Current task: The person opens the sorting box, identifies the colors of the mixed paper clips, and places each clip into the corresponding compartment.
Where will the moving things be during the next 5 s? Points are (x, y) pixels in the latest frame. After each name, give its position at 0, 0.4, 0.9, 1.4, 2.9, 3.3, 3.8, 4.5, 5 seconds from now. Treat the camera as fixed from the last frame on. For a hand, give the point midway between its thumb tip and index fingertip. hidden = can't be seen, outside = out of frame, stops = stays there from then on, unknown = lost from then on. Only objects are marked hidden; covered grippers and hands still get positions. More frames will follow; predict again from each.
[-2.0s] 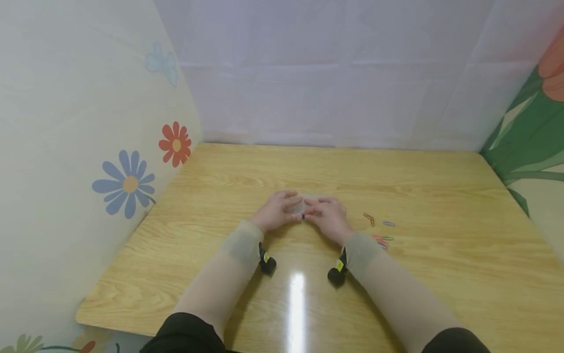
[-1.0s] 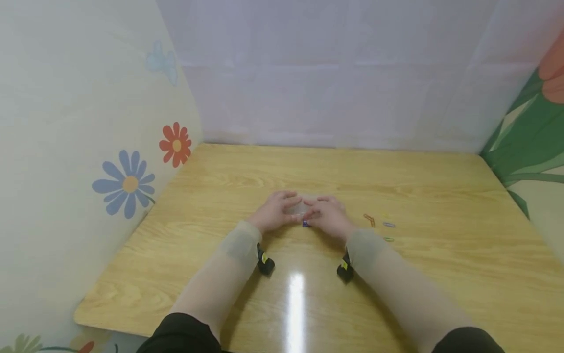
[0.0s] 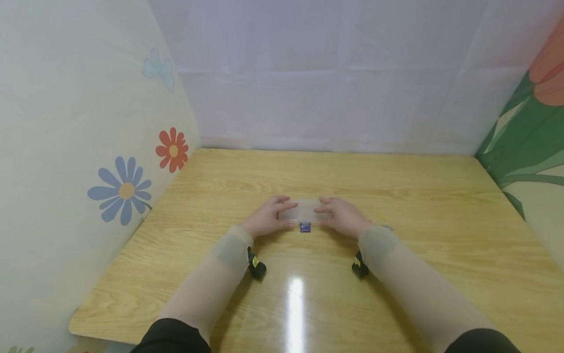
right hand: (306, 216) (306, 216) (308, 218) (310, 212) (325, 184) (325, 185) (324, 186) (326, 185) (344, 191)

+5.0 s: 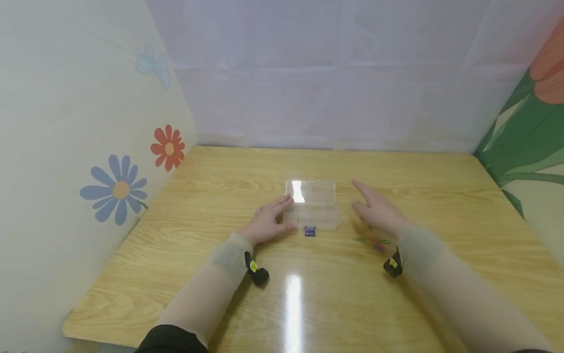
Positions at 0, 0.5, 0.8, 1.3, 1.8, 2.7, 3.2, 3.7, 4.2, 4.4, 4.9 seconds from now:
blue paper clip: hidden hidden hidden (385, 226) (384, 226) (374, 217) (338, 206) (331, 210) (329, 213) stops
right hand: (342, 191) (365, 211) (371, 215) (377, 223) (374, 226) (365, 217) (333, 209) (323, 210) (321, 211) (321, 210) (328, 208)

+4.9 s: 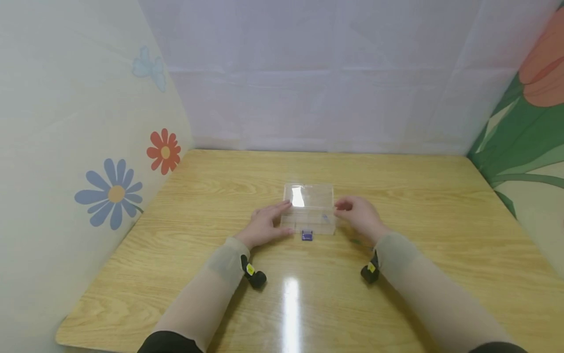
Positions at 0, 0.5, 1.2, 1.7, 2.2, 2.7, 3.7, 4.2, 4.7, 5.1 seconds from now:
yellow paper clip: (379, 221) (379, 221) (379, 221) (379, 221) (379, 221) (377, 221) (370, 215) (354, 211) (333, 211) (318, 212)
right hand: (325, 210) (333, 209) (350, 212) (367, 212) (369, 214) (366, 217) (360, 211) (346, 209) (325, 209) (310, 212)

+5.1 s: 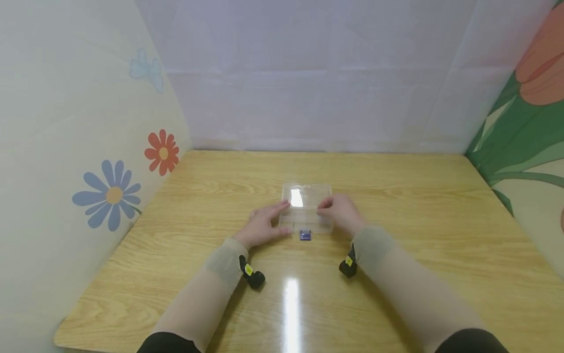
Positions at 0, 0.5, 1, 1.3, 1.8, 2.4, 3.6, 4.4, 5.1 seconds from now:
green paper clip: hidden hidden hidden hidden hidden hidden (379, 242) (377, 241) (368, 229)
right hand: (308, 212) (301, 214) (301, 213) (303, 211) (317, 210) (338, 213) (369, 242) (369, 240) (360, 230)

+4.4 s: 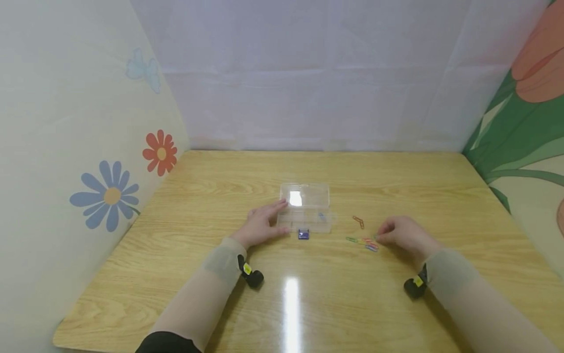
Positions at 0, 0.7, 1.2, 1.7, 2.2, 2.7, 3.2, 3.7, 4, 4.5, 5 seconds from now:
green paper clip: (375, 239) (366, 227) (352, 216) (330, 210) (311, 208) (298, 208) stops
right hand: (367, 238) (358, 229) (345, 219) (324, 212) (303, 212) (289, 211) (288, 211) (310, 205) (336, 207) (351, 220) (353, 219)

